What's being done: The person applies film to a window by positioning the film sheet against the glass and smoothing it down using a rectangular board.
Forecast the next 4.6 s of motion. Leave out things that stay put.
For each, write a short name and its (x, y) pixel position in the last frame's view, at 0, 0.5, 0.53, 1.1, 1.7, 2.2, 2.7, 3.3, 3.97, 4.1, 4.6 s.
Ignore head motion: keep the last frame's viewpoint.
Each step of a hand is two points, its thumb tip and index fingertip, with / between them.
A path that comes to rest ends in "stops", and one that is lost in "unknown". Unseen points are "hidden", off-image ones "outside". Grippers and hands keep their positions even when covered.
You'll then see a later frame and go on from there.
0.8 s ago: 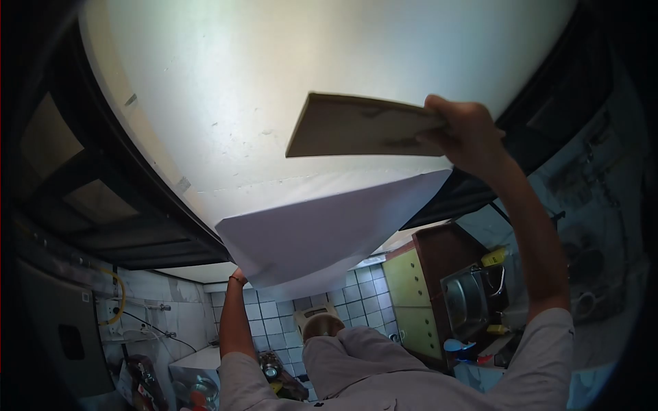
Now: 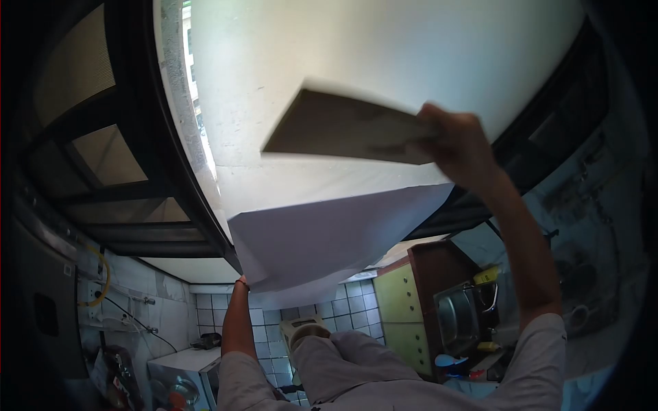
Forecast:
rectangular wooden board: (360, 127) (310, 134) (307, 145) (268, 127) (264, 143) (388, 122) (394, 178) (417, 177) (441, 182) (468, 186) (449, 168)
right hand: (412, 138)/(422, 121) (350, 138)/(354, 119) (342, 150)/(344, 132) (317, 137)/(325, 115) (310, 153)/(313, 135) (429, 144)/(434, 127) (422, 180)/(429, 171) (433, 177)/(440, 172) (450, 181)/(449, 183) (475, 181)/(473, 181) (456, 166)/(460, 170)

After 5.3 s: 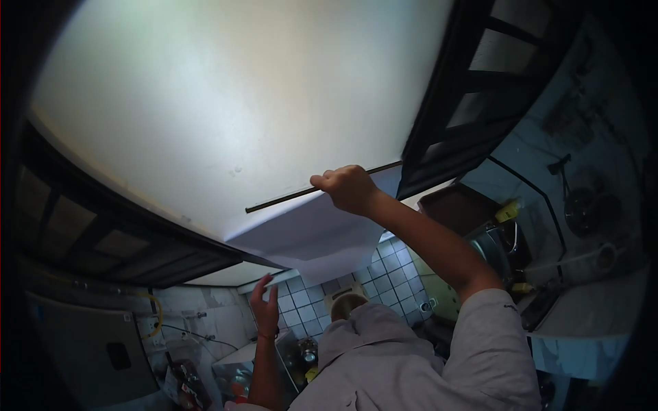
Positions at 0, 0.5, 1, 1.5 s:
rectangular wooden board: (321, 187) (334, 205) (365, 118) (360, 135)
left hand: (275, 286)/(266, 275) (258, 242)/(250, 242) (290, 160)/(282, 147) (298, 169)/(289, 156)
right hand: (331, 183)/(329, 186) (360, 191)/(361, 180) (356, 141)/(410, 116) (346, 152)/(399, 131)

